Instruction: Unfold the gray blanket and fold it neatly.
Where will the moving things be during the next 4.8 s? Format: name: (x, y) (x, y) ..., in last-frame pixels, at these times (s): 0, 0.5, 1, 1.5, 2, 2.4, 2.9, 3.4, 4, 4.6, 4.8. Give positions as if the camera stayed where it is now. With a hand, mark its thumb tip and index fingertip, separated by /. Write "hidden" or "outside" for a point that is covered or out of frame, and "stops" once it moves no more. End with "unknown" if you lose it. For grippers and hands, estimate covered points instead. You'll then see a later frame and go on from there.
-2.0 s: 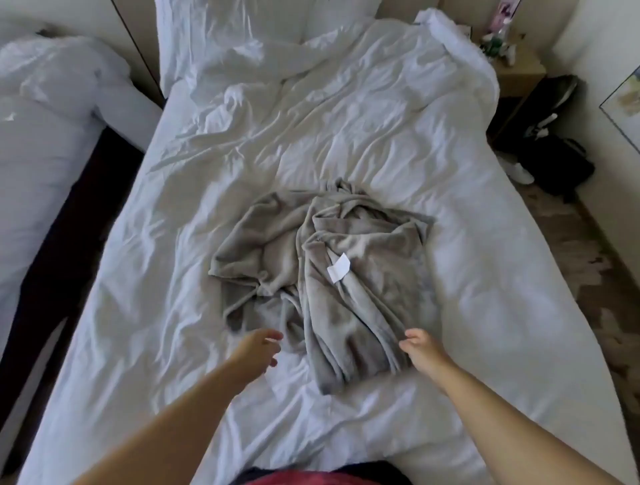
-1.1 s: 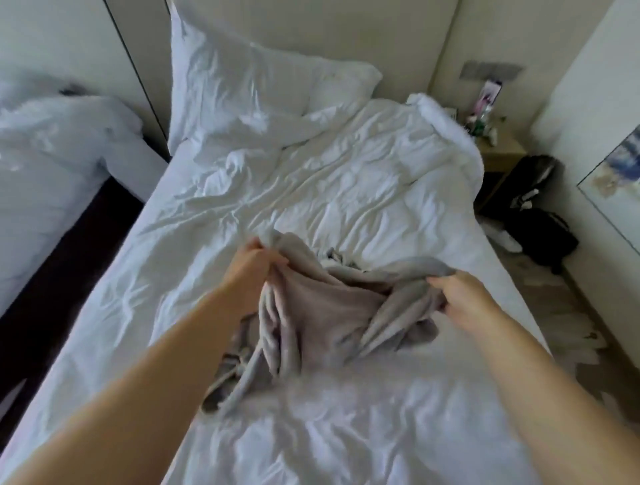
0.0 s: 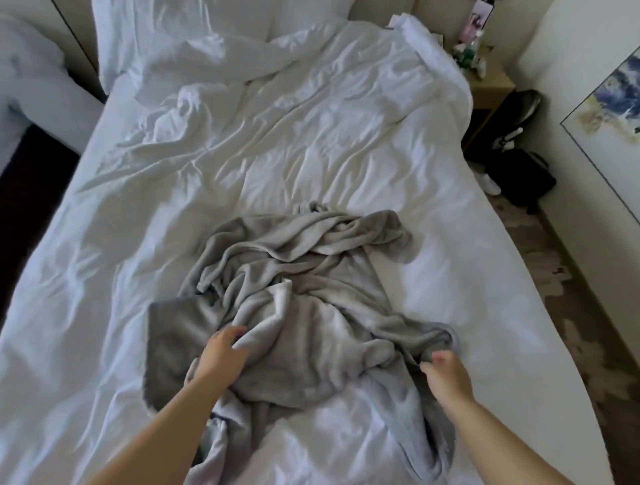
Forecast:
gray fleece blanket: (305, 325) (294, 319) (296, 313) (295, 355) (303, 393) outside outside (374, 254) (335, 311) (345, 331) (346, 329)
left hand: (242, 350)/(243, 327) (283, 413)/(264, 407) (250, 310)/(253, 284) (258, 407)/(253, 416) (262, 436)/(252, 434) unknown
right hand: (420, 367)/(425, 365) (367, 374)/(374, 366) (354, 296)/(363, 277) (329, 418)/(336, 413) (337, 467)/(344, 465) unknown

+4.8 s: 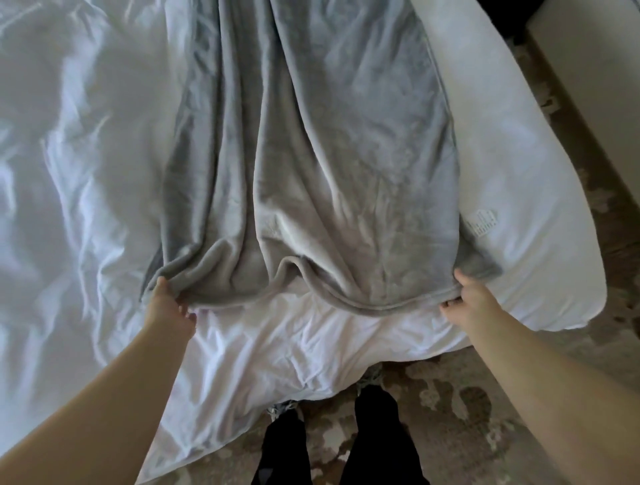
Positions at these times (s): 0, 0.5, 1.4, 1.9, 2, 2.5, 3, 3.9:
gray fleece blanket: (320, 130) (317, 57) outside (322, 11) (329, 5) outside outside outside
left hand: (172, 272)/(182, 273) (129, 119)/(141, 107) outside unknown
right hand: (450, 268)/(439, 267) (542, 146)/(569, 113) outside unknown

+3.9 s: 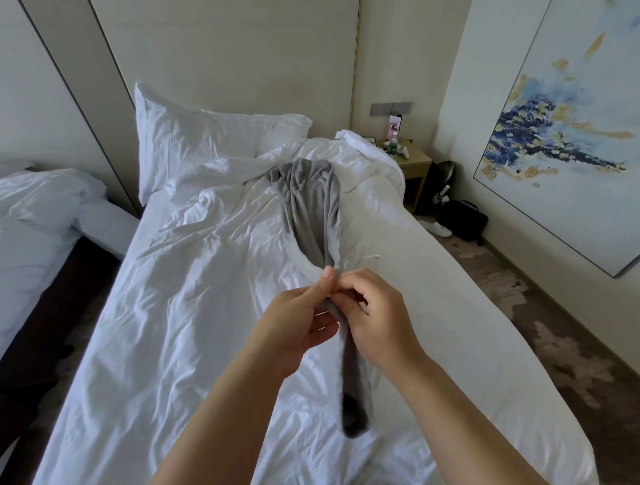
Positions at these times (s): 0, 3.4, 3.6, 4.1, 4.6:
gray fleece blanket: (320, 250) (293, 305) (297, 301) (282, 329) (318, 349)
left hand: (338, 269)/(352, 299) (181, 424)/(181, 439) (208, 455)/(214, 464) outside outside
right hand: (336, 291)/(328, 289) (398, 472)/outside (307, 479)/outside (384, 467)/(373, 454) outside

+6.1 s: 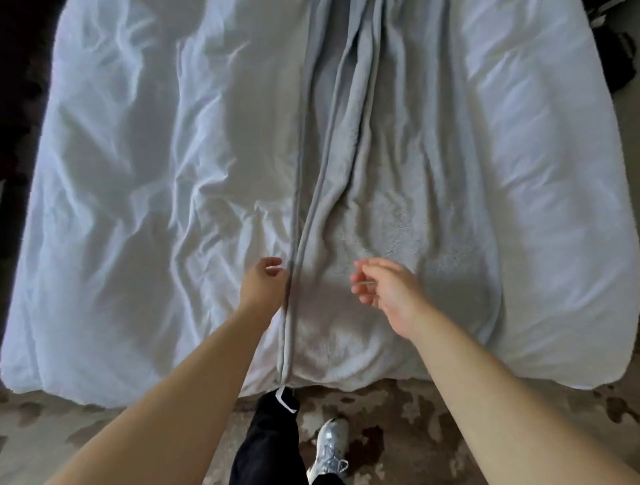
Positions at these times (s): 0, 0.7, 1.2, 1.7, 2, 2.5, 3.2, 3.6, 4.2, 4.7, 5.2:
gray fleece blanket: (390, 180) (393, 176) (379, 178) (370, 174) (395, 165) (413, 178) (442, 183) (446, 160) (374, 266) stops
left hand: (282, 269)/(281, 260) (273, 246)/(277, 250) (301, 206)/(290, 211) (324, 156)/(311, 155) (272, 136)/(291, 144) (260, 70)/(272, 101) outside outside (280, 295)/(278, 293) (311, 205)/(300, 197) (373, 166)/(355, 175)
right hand: (362, 268)/(355, 267) (286, 217)/(283, 212) (418, 197)/(416, 193) (478, 147)/(467, 157) (619, 141)/(604, 128) outside outside outside (562, 316)/(581, 327) (504, 214)/(496, 211) (448, 176)/(453, 167)

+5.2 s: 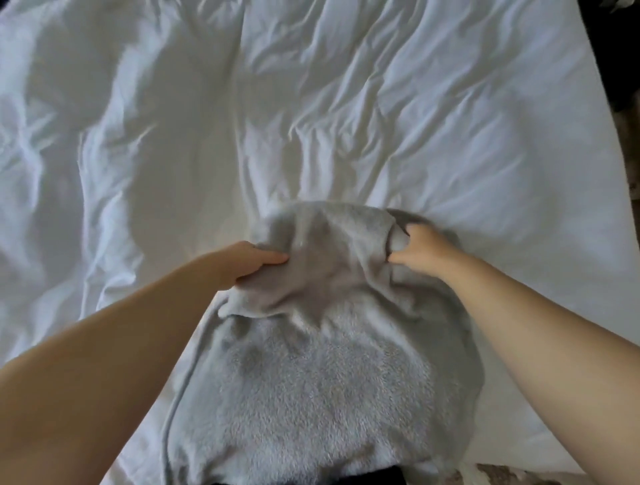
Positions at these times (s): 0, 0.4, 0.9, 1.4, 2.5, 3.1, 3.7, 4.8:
gray fleece blanket: (325, 340) (329, 330) (334, 354) (357, 336) hidden hidden hidden hidden
left hand: (291, 258)/(277, 264) (266, 263)/(271, 226) (248, 294)/(252, 285) (292, 236)/(286, 220) unknown
right hand: (386, 258)/(400, 240) (411, 292)/(409, 283) (358, 254)/(348, 252) (339, 242)/(339, 234) unknown

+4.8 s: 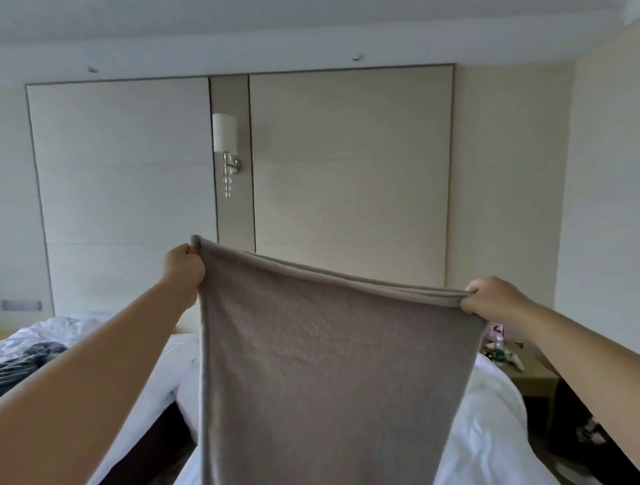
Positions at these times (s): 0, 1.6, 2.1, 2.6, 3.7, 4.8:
gray fleece blanket: (330, 390) (357, 395) (392, 471) outside outside outside
left hand: (195, 246)/(207, 259) (204, 250)/(204, 265) (246, 306)/(250, 320) outside (336, 482)/outside outside
right hand: (467, 307)/(472, 311) (542, 265)/(536, 267) (585, 337)/(570, 336) outside outside outside

